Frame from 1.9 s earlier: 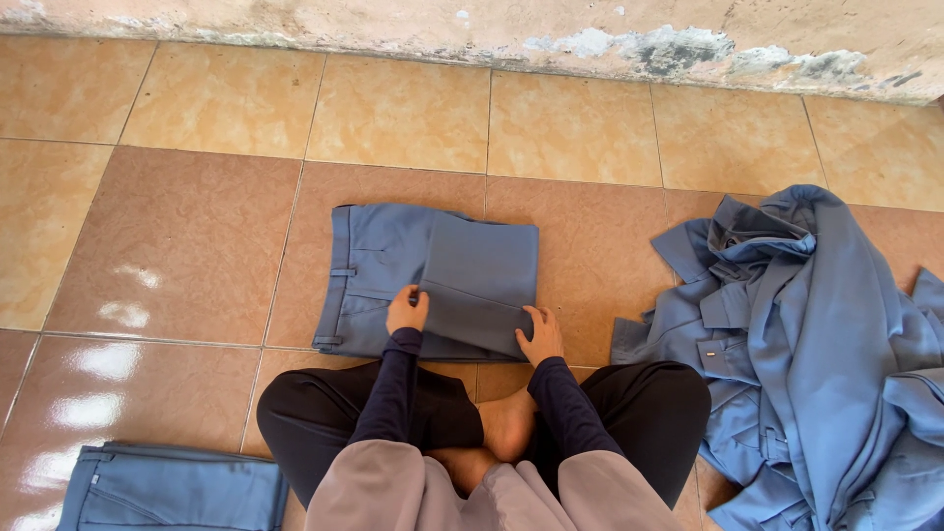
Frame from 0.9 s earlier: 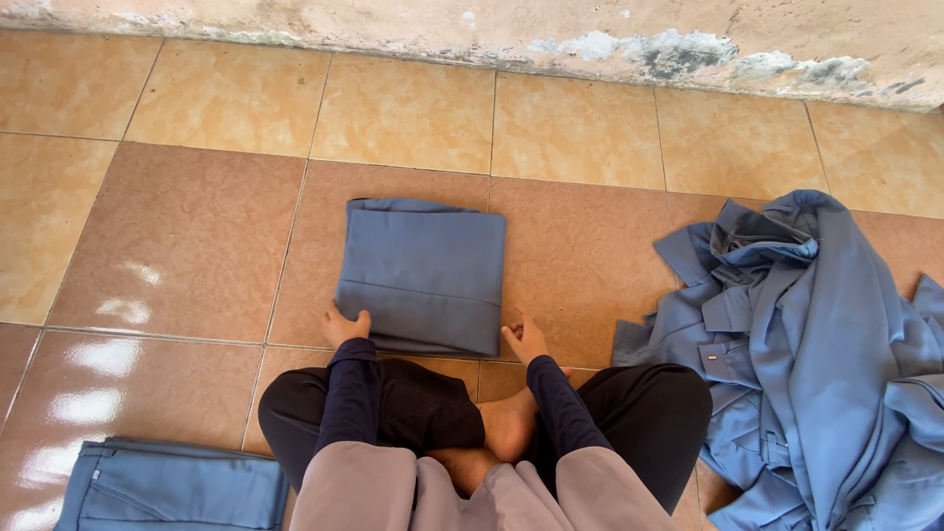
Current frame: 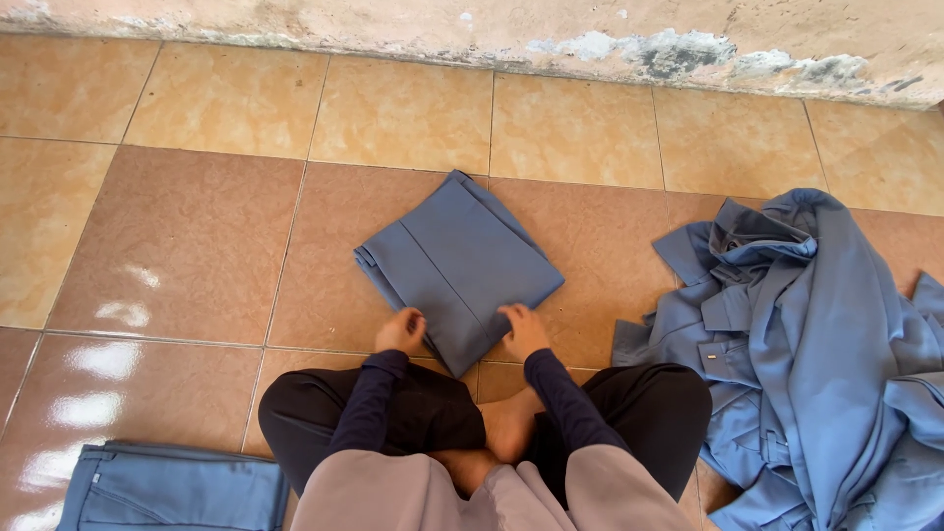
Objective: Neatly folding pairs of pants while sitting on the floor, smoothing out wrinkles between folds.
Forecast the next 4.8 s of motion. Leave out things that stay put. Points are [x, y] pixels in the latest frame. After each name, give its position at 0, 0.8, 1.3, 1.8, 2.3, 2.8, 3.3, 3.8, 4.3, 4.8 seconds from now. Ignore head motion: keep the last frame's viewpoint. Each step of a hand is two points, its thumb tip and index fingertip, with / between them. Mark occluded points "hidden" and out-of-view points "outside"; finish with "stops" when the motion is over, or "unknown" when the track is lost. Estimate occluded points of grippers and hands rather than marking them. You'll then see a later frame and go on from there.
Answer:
blue trousers with flap pocket: [459, 270] [479, 265] [482, 277] stops
left hand: [423, 320]/[420, 316] [432, 326]/[442, 310] [422, 319]/[409, 310] [441, 323]/[419, 313] [449, 329]/[428, 323] [446, 327]/[427, 328] [439, 330]/[418, 325] [439, 325]/[420, 320] [427, 322]/[407, 312] [480, 322]/[458, 291]
right hand: [508, 335]/[498, 307] [504, 326]/[510, 327] [528, 336]/[544, 317] [526, 327]/[537, 316] [532, 316]/[540, 316] [530, 331]/[539, 322] [533, 328]/[542, 325] [536, 315]/[547, 315] [540, 317]/[557, 302] [486, 332]/[490, 307]

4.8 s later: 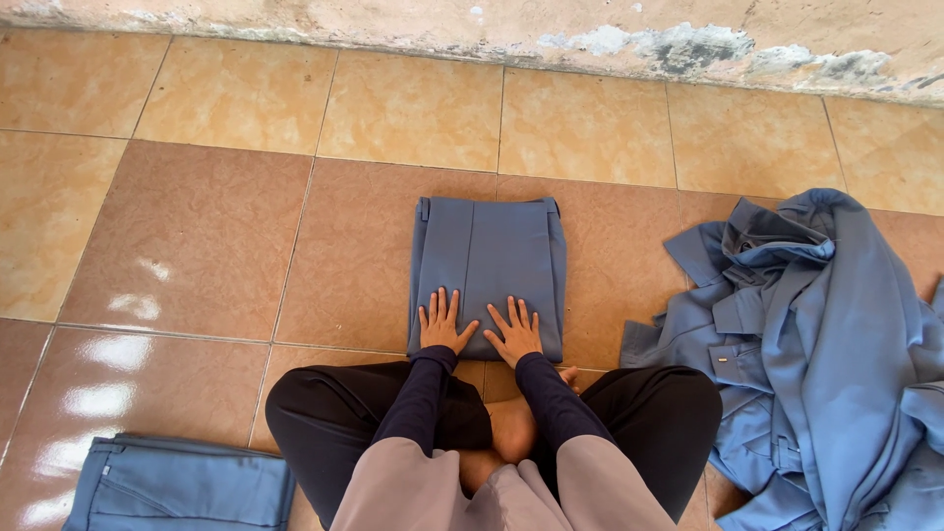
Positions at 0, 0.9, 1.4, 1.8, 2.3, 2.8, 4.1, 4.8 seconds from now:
blue trousers with flap pocket: [487, 276] [486, 282] [486, 283] [481, 281] [481, 283] [483, 280] [525, 283] [486, 282]
left hand: [479, 321]/[456, 290] [440, 287]/[418, 284] [432, 289]/[417, 291] [431, 339]/[406, 326] [417, 324]/[399, 312] [499, 325]/[456, 294] [466, 314]/[449, 311] [411, 311]/[403, 308]
right hand: [484, 330]/[488, 306] [533, 303]/[551, 292] [538, 300]/[547, 297] [531, 329]/[537, 325] [545, 314]/[569, 315] [546, 312]/[546, 298] [501, 317]/[520, 288] [549, 316]/[557, 321]

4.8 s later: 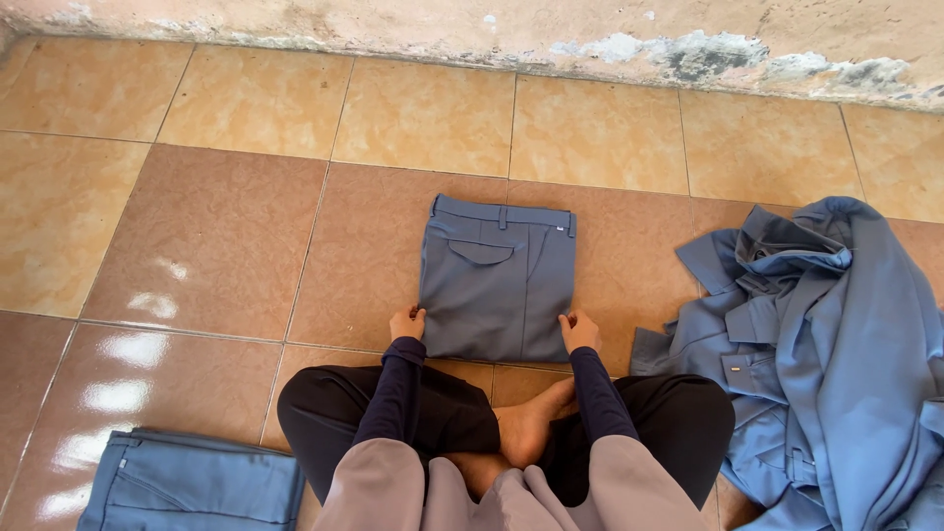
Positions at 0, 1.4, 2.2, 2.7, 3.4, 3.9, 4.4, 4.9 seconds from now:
left hand: [425, 307]/[416, 304] [426, 285]/[417, 289] [425, 338]/[414, 332] [421, 349]/[410, 334] [440, 305]/[424, 301] [429, 295]/[416, 295] [433, 296]/[414, 302] [447, 319]/[429, 318]
right hand: [561, 316]/[569, 321] [562, 300]/[564, 305] [551, 325]/[556, 329] [558, 340]/[562, 331] [539, 310]/[559, 301] [538, 321]/[549, 317] [546, 319]/[550, 316] [546, 326]/[554, 324]

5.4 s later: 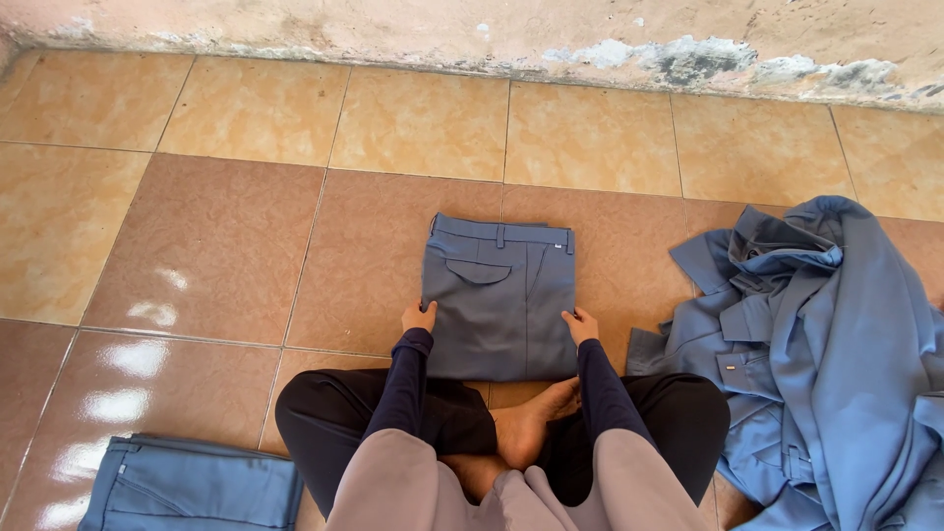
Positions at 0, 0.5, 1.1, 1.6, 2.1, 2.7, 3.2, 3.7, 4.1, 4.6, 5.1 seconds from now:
blue trousers with flap pocket: [499, 299] [498, 292] [496, 297] [501, 304] [486, 302] [326, 348] outside outside outside outside outside
left hand: [438, 296]/[423, 299] [431, 300]/[420, 299] [454, 286]/[436, 300] [442, 287]/[431, 298] [410, 296]/[409, 304] [223, 389]/[235, 389] outside outside outside outside outside
right hand: [559, 310]/[570, 306] [559, 293]/[577, 290] [533, 293]/[556, 299] [545, 298]/[560, 301] [542, 295]/[557, 296] [394, 311]/[414, 295] [189, 440]/[208, 421] outside/[145, 513] [277, 466]/[274, 439] [278, 472]/[269, 458] [291, 457]/[291, 445]

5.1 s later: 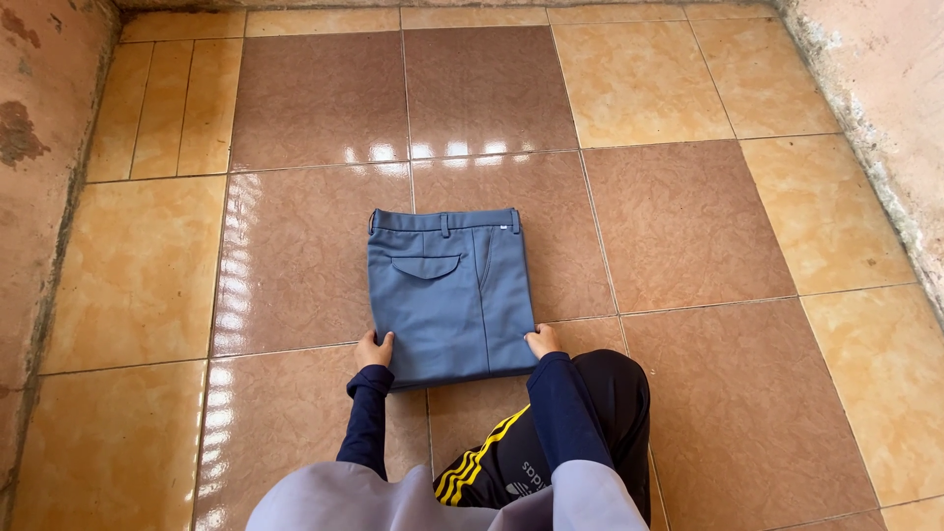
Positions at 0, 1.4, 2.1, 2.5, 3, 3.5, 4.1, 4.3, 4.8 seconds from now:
left hand: [392, 330]/[380, 333] [398, 284]/[359, 260] [456, 297]/[422, 261] [459, 287]/[421, 255] [531, 289]/[500, 245] [683, 359]/[676, 299] [794, 499]/[821, 434] outside outside
right hand: [526, 336]/[531, 331] [510, 327]/[525, 296] [508, 329]/[510, 306] [493, 318]/[502, 293] [557, 293]/[575, 269] [709, 374]/[744, 360] outside outside outside

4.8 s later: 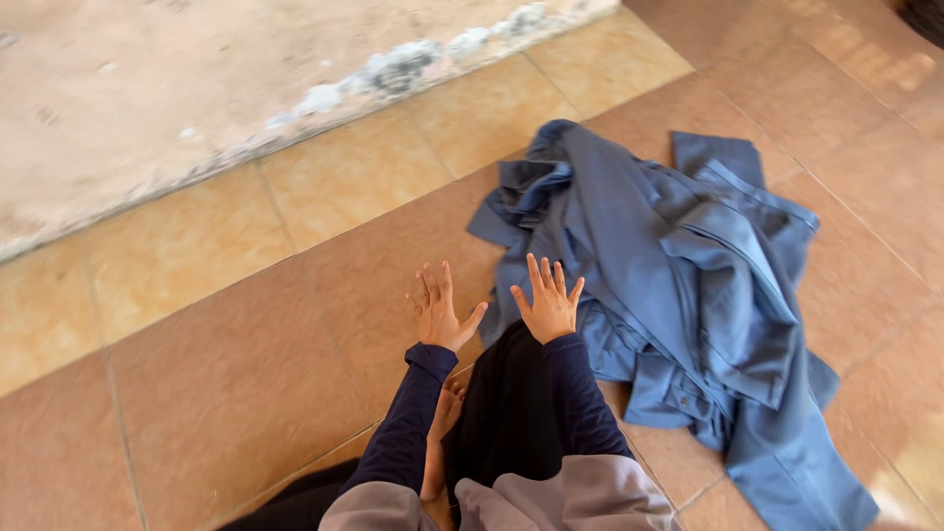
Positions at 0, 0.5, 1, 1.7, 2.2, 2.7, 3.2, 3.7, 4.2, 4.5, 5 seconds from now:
crumpled blue trousers: [730, 288] [730, 288] [730, 288] [730, 288] [748, 309] [681, 311] [655, 328] [640, 330] [545, 288] [448, 283] [340, 323]
left hand: [487, 305]/[445, 262] [602, 329]/[579, 271] [611, 338]/[596, 328] [604, 317]/[596, 324] [608, 333]/[587, 325] [634, 325]/[588, 299] [575, 317]/[577, 303] [560, 296]/[558, 278] [446, 281]/[435, 262] [369, 292]/[351, 276] [261, 336]/[213, 355]
right hand: [514, 286]/[530, 256] [616, 309]/[646, 287] [624, 332]/[664, 308] [636, 352]/[638, 350] [698, 322]/[741, 312] [579, 372]/[581, 353] [662, 363]/[721, 316] [643, 348]/[685, 306] [595, 322]/[611, 281] [487, 296]/[489, 259] [386, 314]/[376, 295]

